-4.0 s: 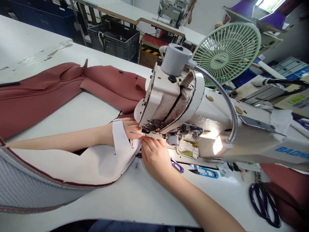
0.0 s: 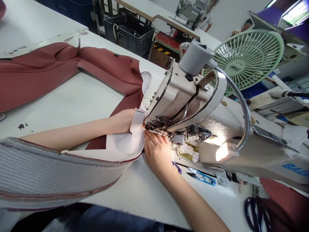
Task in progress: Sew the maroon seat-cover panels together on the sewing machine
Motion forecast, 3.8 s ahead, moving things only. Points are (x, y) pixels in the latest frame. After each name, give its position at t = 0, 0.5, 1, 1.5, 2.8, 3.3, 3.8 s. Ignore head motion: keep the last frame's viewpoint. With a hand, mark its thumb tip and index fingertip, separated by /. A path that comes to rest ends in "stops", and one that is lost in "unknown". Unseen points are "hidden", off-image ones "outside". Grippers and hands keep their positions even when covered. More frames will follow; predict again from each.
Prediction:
maroon seat cover with white backing: (117, 77) (114, 76) (111, 75) (70, 88) (95, 127) stops
right hand: (147, 141)/(143, 134) (145, 141)/(143, 135) (146, 139)/(143, 134) (106, 174)/(101, 176) (98, 194)/(98, 186) (96, 195)/(92, 186) (89, 210)/(88, 210)

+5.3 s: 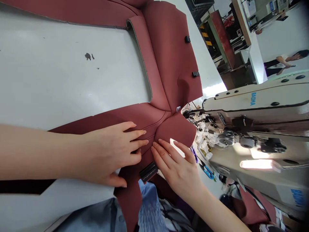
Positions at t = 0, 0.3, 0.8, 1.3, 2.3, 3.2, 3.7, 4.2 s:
left hand: (127, 182)/(136, 157) (127, 183)/(137, 157) (128, 181)/(136, 157) (128, 180)/(139, 158) (128, 177)/(136, 156) (129, 176)/(138, 157) (128, 179)/(139, 159) (129, 172)/(137, 160)
right hand: (160, 159)/(153, 150) (161, 158)/(153, 150) (161, 152)/(154, 144) (163, 150)/(156, 145) (157, 156)/(149, 148) (161, 154)/(154, 146) (163, 156)/(156, 146) (146, 176)/(140, 166)

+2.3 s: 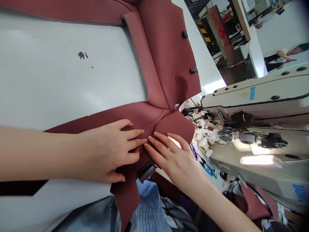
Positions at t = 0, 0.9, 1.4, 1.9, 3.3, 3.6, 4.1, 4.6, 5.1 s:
maroon seat cover with white backing: (154, 100) (156, 100) (158, 103) (156, 102) (26, 51) (50, 129) (85, 121) (71, 121) (91, 117)
right hand: (155, 155)/(147, 147) (160, 153)/(153, 145) (162, 155)/(155, 145) (145, 176)/(138, 165) (138, 96)/(147, 78) (104, 174)/(100, 145) (179, 145)/(180, 135) (149, 143)/(157, 116) (131, 144)/(127, 130)

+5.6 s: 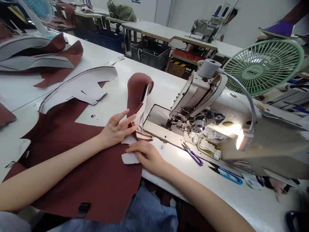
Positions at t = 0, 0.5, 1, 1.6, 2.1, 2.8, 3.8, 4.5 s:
maroon seat cover with white backing: (84, 142) (85, 140) (116, 122) (130, 114) (131, 112) (132, 118) (135, 113) (138, 108)
left hand: (128, 127)/(136, 128) (128, 136)/(134, 138) (154, 126)/(157, 131) (166, 121)/(167, 127) (165, 122)/(167, 127) (161, 145)/(168, 138) (166, 132)/(170, 131) (164, 131)/(169, 132)
right hand: (138, 151)/(128, 151) (141, 158)/(135, 152) (162, 142)/(156, 136) (172, 139)/(165, 132) (170, 140)/(165, 132) (172, 138)/(169, 137) (166, 142)/(163, 135) (160, 146)/(157, 140)

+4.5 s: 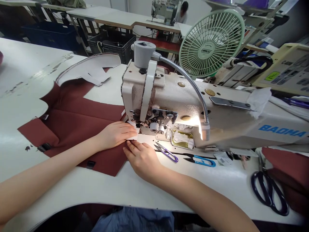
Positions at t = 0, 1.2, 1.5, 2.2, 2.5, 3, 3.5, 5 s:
maroon seat cover with white backing: (87, 119) (91, 115) (91, 114) (92, 110) (93, 109) (94, 110) (94, 110) (95, 104)
left hand: (130, 136)/(136, 134) (133, 129)/(135, 131) (132, 126)/(135, 128) (131, 125)/(134, 128) (133, 128)/(134, 130) (133, 129)/(132, 133) (132, 130)/(132, 134) (122, 118)/(127, 118)
right hand: (129, 154)/(125, 147) (135, 145)/(129, 138) (135, 147)/(129, 138) (133, 150)/(127, 140) (134, 146)/(129, 137) (131, 149)/(129, 137) (129, 150)/(127, 138) (132, 144)/(126, 139)

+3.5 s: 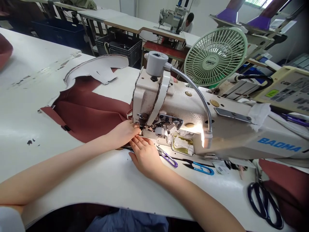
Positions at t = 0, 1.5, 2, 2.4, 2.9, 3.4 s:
maroon seat cover with white backing: (99, 110) (101, 104) (44, 178) (50, 207) (52, 218) (43, 231)
left hand: (134, 132)/(134, 136) (126, 119)/(131, 120) (33, 183)/(42, 160) (79, 110)/(84, 97) (113, 130)/(116, 125) (120, 98)/(118, 109)
right hand: (130, 152)/(128, 140) (134, 147)/(128, 140) (131, 151)/(126, 148) (121, 146)/(118, 144) (79, 142)/(90, 117) (95, 178)/(95, 145)

